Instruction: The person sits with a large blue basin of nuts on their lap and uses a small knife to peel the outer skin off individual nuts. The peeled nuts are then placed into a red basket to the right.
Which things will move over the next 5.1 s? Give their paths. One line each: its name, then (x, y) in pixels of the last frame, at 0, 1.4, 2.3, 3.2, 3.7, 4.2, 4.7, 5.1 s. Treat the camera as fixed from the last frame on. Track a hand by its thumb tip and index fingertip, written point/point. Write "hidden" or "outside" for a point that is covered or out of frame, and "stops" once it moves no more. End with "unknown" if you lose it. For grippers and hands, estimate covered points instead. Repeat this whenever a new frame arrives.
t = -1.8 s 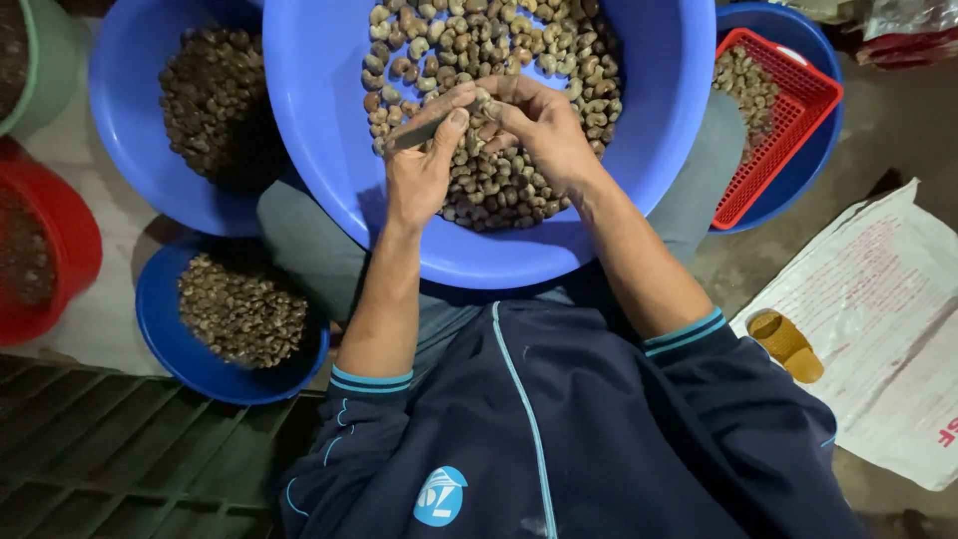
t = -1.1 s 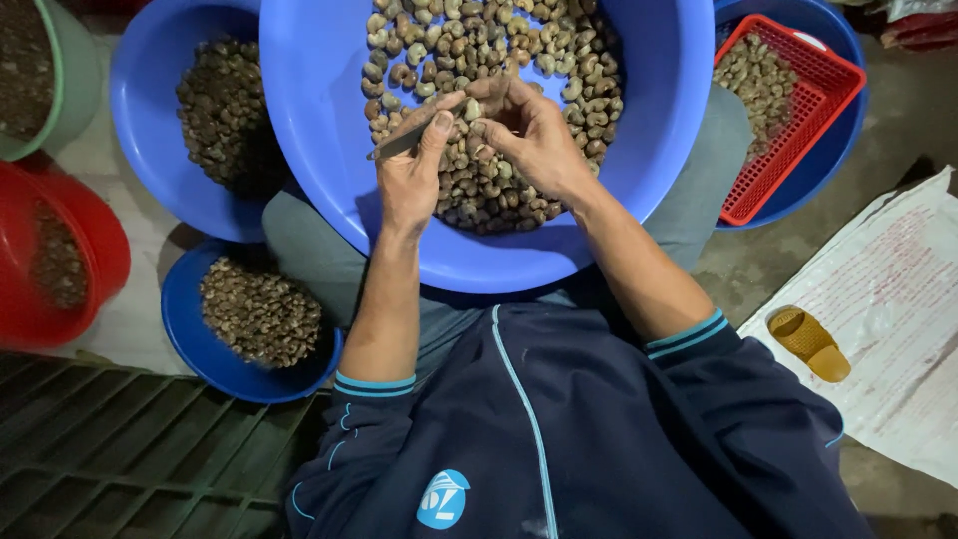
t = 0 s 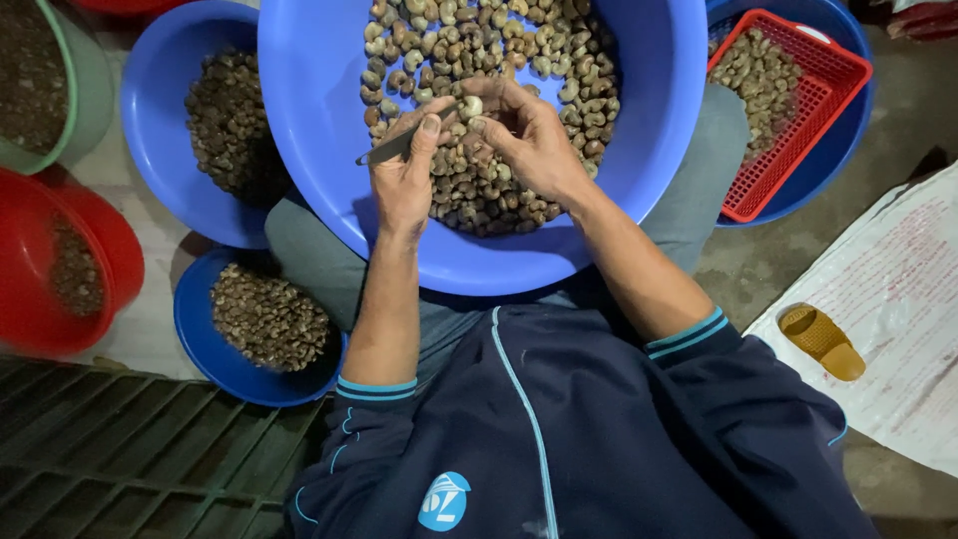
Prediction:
small dark knife: (401, 142) (412, 146) hidden hidden (437, 163) (427, 169) stops
cashew nut: (472, 106) (537, 82) hidden hidden hidden hidden hidden hidden
left hand: (436, 125)/(440, 103) (449, 129)/(457, 109) (498, 233)/(503, 213) (502, 246)/(513, 229) (460, 147)/(472, 121) (451, 149)/(466, 125) stops
right hand: (476, 126)/(465, 86) (539, 94)/(533, 75) (774, 92)/(796, 62) (517, 152)/(522, 136) (506, 123)/(488, 118) (490, 135)/(476, 104) (500, 135)/(479, 108) (500, 134)/(483, 112)

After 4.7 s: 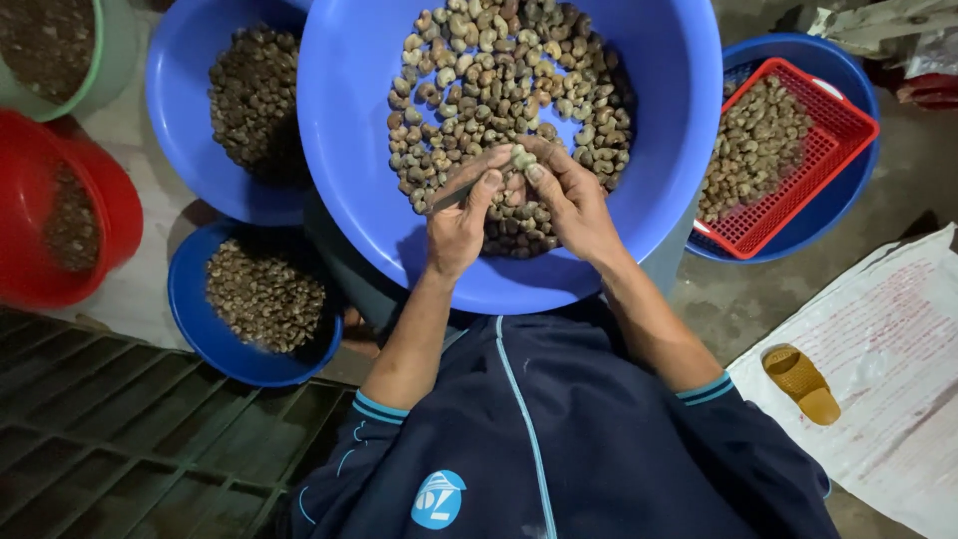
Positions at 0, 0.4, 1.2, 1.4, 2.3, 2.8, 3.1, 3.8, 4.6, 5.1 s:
right hand: (540, 165)/(521, 135) (538, 163)/(522, 138) (551, 155)/(525, 148) (541, 164)/(525, 142) (524, 174)/(523, 169) (525, 173)/(520, 149) (527, 171)/(520, 144) (534, 170)/(526, 135) stops

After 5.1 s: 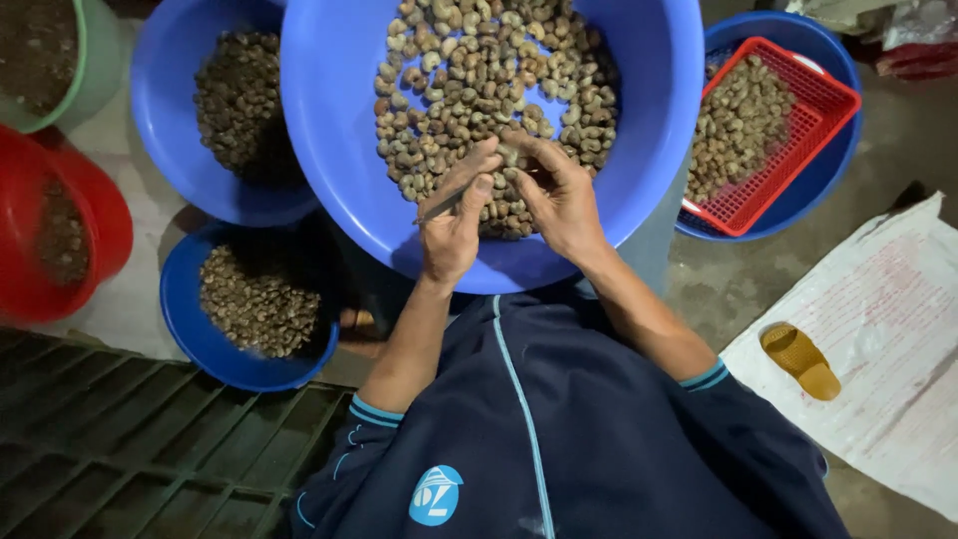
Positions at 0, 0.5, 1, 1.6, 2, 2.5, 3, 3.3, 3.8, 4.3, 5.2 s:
cashew nut: (507, 154) (779, 112) hidden hidden hidden hidden hidden hidden hidden hidden hidden
left hand: (481, 180)/(498, 156) (478, 173)/(485, 150) (480, 176)/(484, 153) (461, 181)/(469, 161) (486, 185)/(488, 164) (486, 187)/(488, 166) (477, 183)/(487, 164) (476, 184)/(490, 166) (478, 181)/(491, 163) (478, 185)/(492, 163) (492, 188)/(507, 168)
right hand: (513, 168)/(508, 129) (763, 129)/(796, 98) (702, 115)/(714, 88) (520, 162)/(518, 143) (513, 163)/(505, 138) (509, 179)/(508, 134) (515, 179)/(501, 140) (516, 178)/(500, 142) (521, 177)/(504, 148) (524, 166)/(511, 137) (520, 169)/(517, 149)

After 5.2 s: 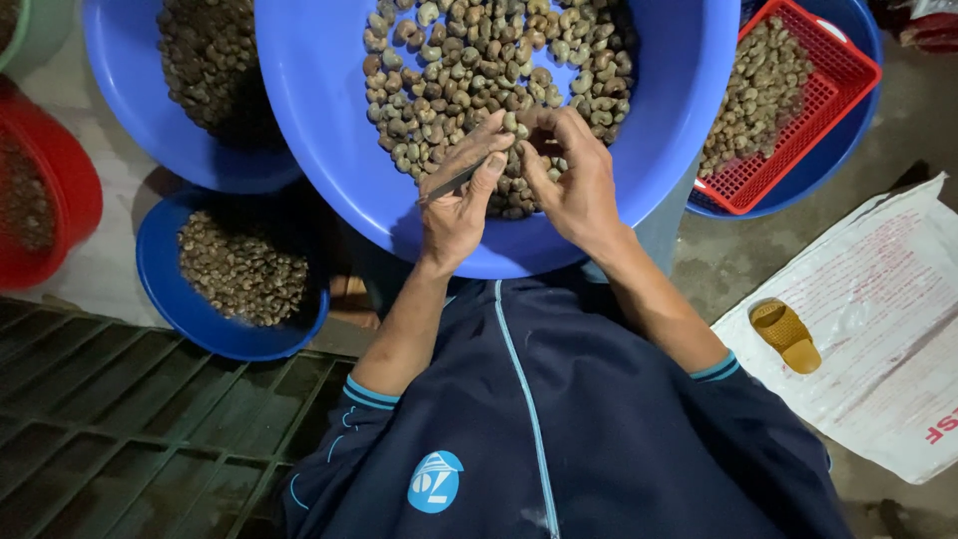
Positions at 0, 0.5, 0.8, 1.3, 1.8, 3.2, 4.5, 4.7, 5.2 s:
small dark knife: (457, 180) (454, 177) (460, 182) (453, 180) (456, 179) (438, 162) (411, 168) (409, 169) (436, 173)
cashew nut: (513, 124) (518, 127) (521, 123) (517, 132) (518, 137) (797, 134) hidden hidden hidden
left hand: (494, 158)/(511, 137) (486, 152)/(498, 128) (502, 167)/(507, 139) (495, 166)/(499, 139) (491, 162)/(504, 138) (471, 151)/(476, 124) (442, 155)/(446, 132) (441, 154)/(444, 132) (468, 158)/(472, 132)
right hand: (524, 138)/(523, 115) (535, 139)/(522, 111) (522, 144)/(519, 98) (523, 149)/(509, 108) (533, 146)/(512, 105) (825, 133)/(850, 115) (481, 121)/(473, 98) (476, 126)/(479, 105) (501, 140)/(502, 104)

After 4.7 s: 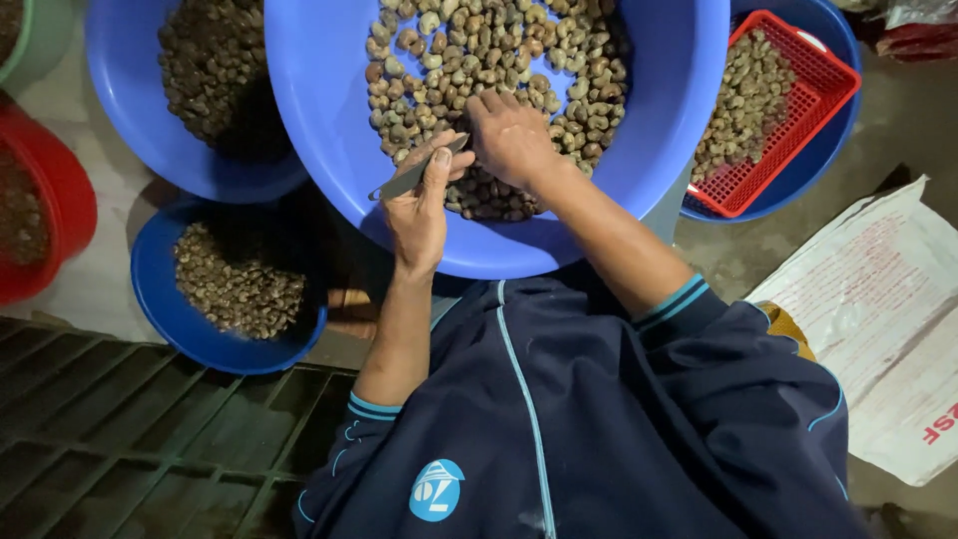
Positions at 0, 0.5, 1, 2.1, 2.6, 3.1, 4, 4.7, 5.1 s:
small dark knife: (413, 172) (440, 176) (455, 182) (445, 184) (443, 187) (439, 187) (421, 185) (461, 166) (402, 149)
cashew nut: hidden (503, 137) (503, 134) (509, 146) (510, 143) (508, 152) (487, 154) (522, 154) hidden
left hand: (445, 158)/(448, 136) (472, 161)/(476, 135) (481, 170)/(493, 137) (484, 168)/(499, 144) (476, 169)/(491, 145) (470, 171)/(488, 146) (447, 165)/(461, 142) (489, 153)/(493, 123) (432, 131)/(438, 102)
right hand: (478, 129)/(481, 109) (504, 143)/(505, 107) (514, 145)/(504, 129) (514, 157)/(513, 131) (516, 153)/(513, 131) (515, 161)/(518, 138) (509, 159)/(491, 143) (537, 176)/(505, 159) (674, 165)/(684, 147)

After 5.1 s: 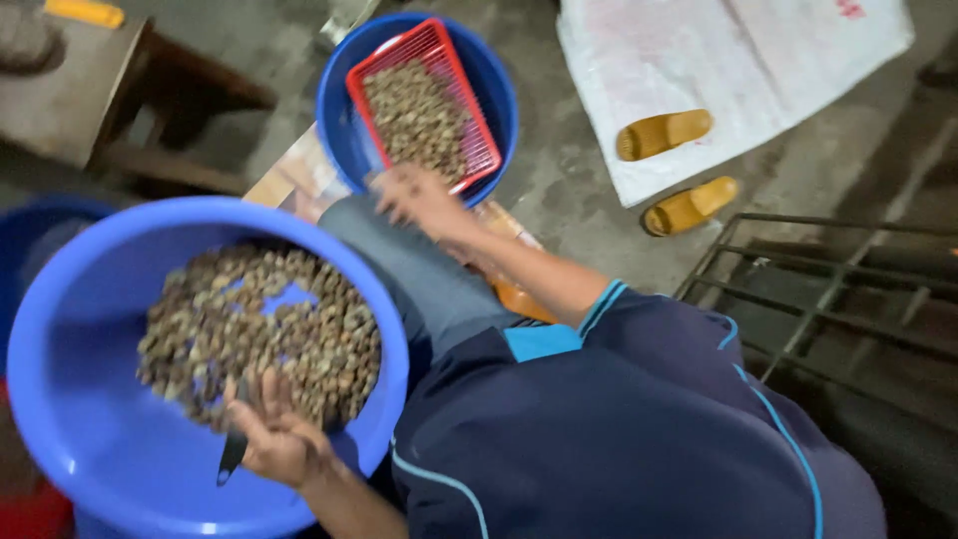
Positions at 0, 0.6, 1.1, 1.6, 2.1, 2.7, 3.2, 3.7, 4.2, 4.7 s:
small dark knife: (237, 436) (237, 426) (216, 433) (190, 431) (216, 397) (217, 401) (214, 409) (216, 402) (207, 416) (222, 400)
left hand: (234, 410)/(228, 384) (235, 413)/(236, 385) (220, 407)/(206, 390) (193, 405)/(200, 383) (218, 370)/(205, 357) (222, 371)/(208, 357) (222, 379)/(203, 368) (221, 375)/(208, 360) (208, 387)/(200, 369) (234, 369)/(222, 356)
right hand: (394, 200)/(382, 185) (343, 186)/(327, 157) (298, 258)/(281, 248) (294, 275)/(266, 257) (238, 336)/(232, 325) (234, 349)/(222, 338) (236, 354)/(223, 342) (237, 361)/(227, 348) (239, 356)/(226, 340) (242, 351)/(224, 334)

